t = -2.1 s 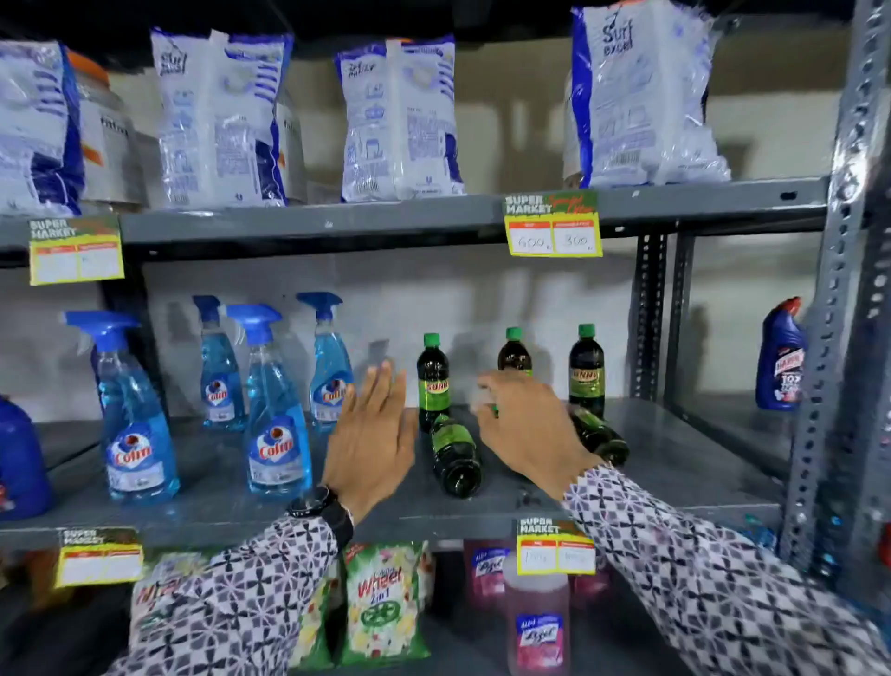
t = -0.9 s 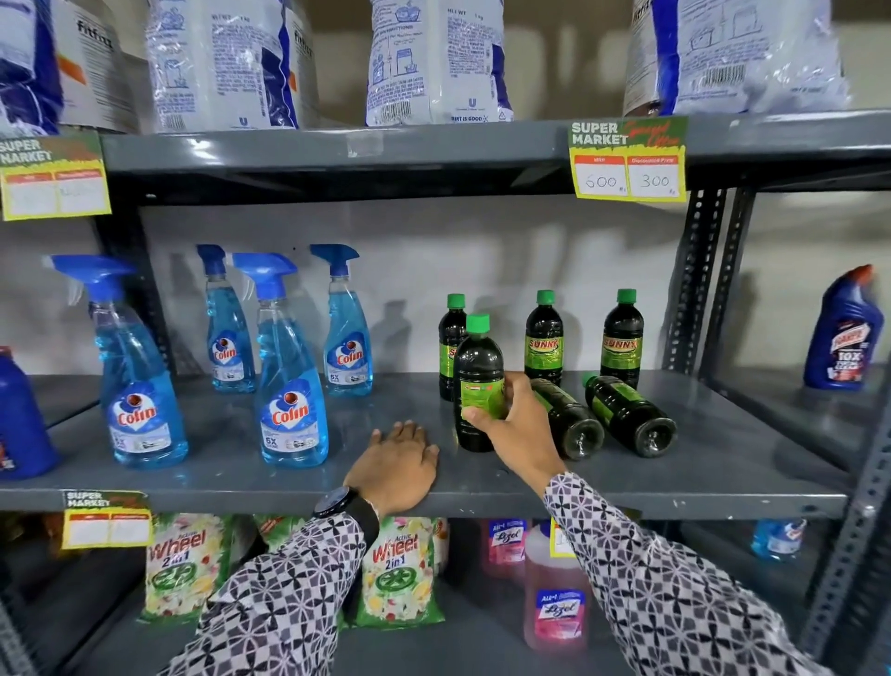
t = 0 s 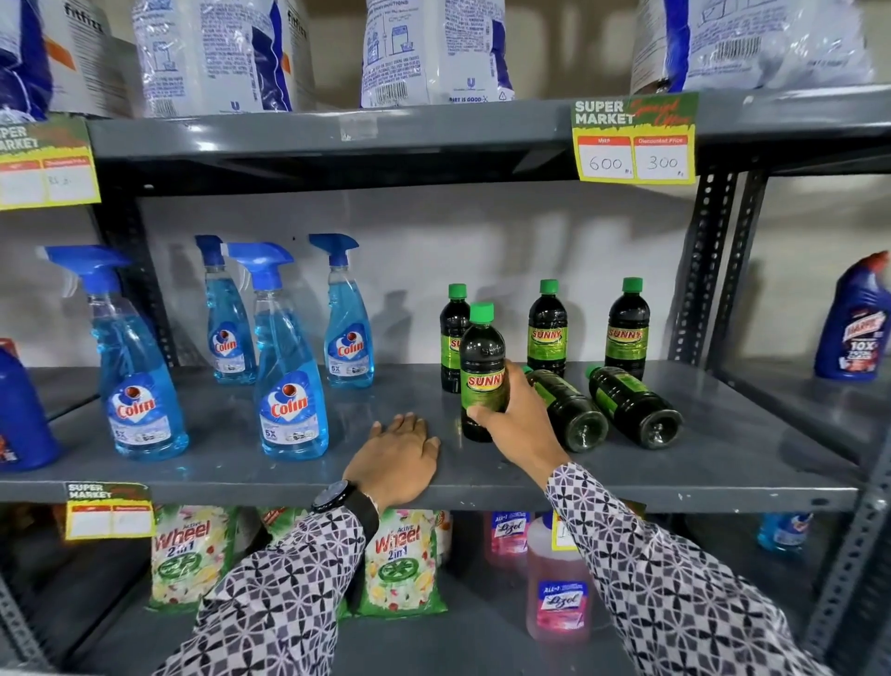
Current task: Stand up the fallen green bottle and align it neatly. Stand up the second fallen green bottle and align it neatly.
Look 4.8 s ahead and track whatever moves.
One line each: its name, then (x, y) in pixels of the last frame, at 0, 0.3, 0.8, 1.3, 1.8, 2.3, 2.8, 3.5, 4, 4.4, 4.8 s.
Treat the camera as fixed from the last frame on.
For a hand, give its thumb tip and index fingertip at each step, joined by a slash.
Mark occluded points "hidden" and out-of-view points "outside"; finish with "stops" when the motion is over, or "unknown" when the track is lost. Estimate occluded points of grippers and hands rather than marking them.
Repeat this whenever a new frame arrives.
dark green Sunny bottle: (483, 376) (480, 375) (486, 401) stops
dark green Sunny bottle: (564, 408) (564, 408) (564, 408) (564, 408) (550, 410) (555, 373) (552, 374) (556, 374) (569, 394) (575, 400) (577, 401)
right hand: (464, 415)/(487, 366) (458, 418)/(484, 375) (473, 452)/(486, 403) (586, 363)/(580, 342) (525, 404)/(546, 400) (532, 401)/(565, 373) (524, 406)/(549, 367) (525, 413)/(554, 372) (554, 442)/(567, 398) (558, 449)/(574, 402) (660, 363)/(662, 364)

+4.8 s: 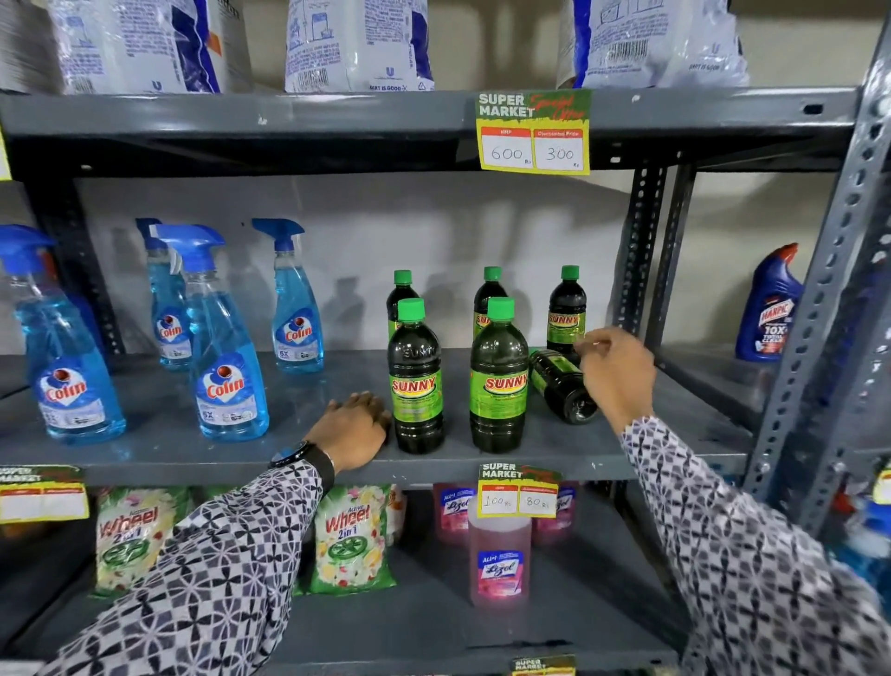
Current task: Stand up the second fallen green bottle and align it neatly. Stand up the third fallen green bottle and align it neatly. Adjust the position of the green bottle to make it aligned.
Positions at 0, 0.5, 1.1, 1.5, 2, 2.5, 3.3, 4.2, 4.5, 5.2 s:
dark green Sunny bottle: (415, 379) (415, 379) (415, 379) (415, 379) (415, 379) (415, 379) (417, 381) (389, 381) stops
dark green Sunny bottle: (498, 378) (498, 378) (498, 378) (498, 378) (498, 378) (498, 378) (498, 378) (498, 378) (498, 378) (518, 380)
dark green Sunny bottle: (561, 385) (557, 380) (561, 352) (562, 351) (569, 356) (589, 377) stops
left hand: (381, 415)/(380, 398) (381, 416)/(379, 396) (382, 417)/(382, 401) (381, 418)/(380, 404) (385, 419)/(386, 409) (382, 415)/(380, 402) (403, 423)/(394, 377) (372, 436)/(372, 381) (338, 437)/(339, 399) (504, 427)/(491, 371)
right hand: (581, 344)/(585, 346) (538, 371)/(558, 371) (542, 382)/(576, 358) (539, 385)/(576, 353) (543, 396)/(575, 357) (562, 425)/(598, 379) (433, 445)/(455, 386) (385, 443)/(410, 385) (477, 432)/(485, 396) (532, 431)/(537, 385)

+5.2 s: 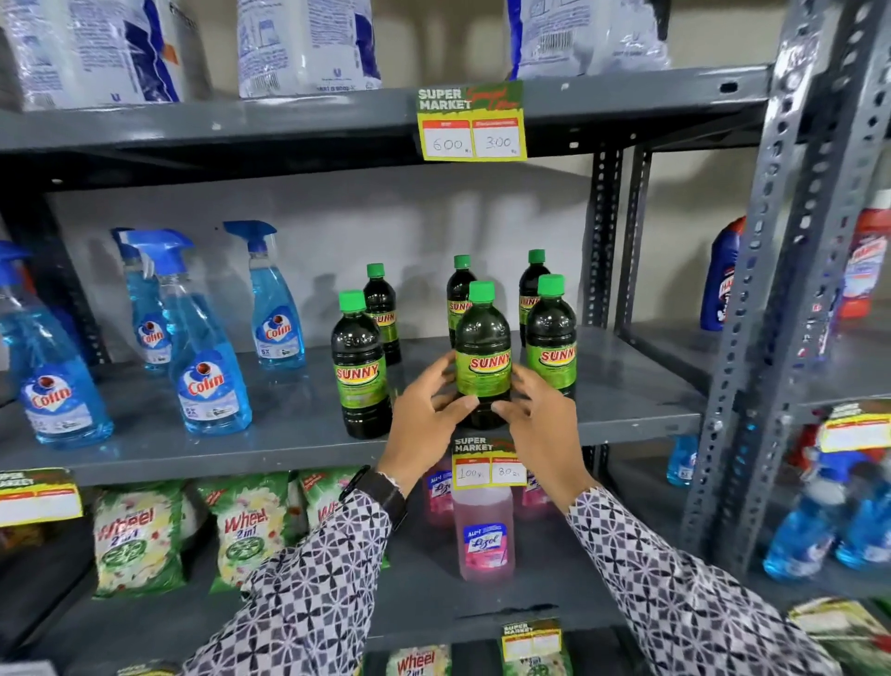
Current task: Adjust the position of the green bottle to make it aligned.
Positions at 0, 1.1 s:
dark green Sunny bottle: (551, 348) (576, 346)
left hand: (471, 403)/(457, 351) (560, 383)/(555, 351)
right hand: (499, 406)/(502, 362) (592, 382)/(594, 346)

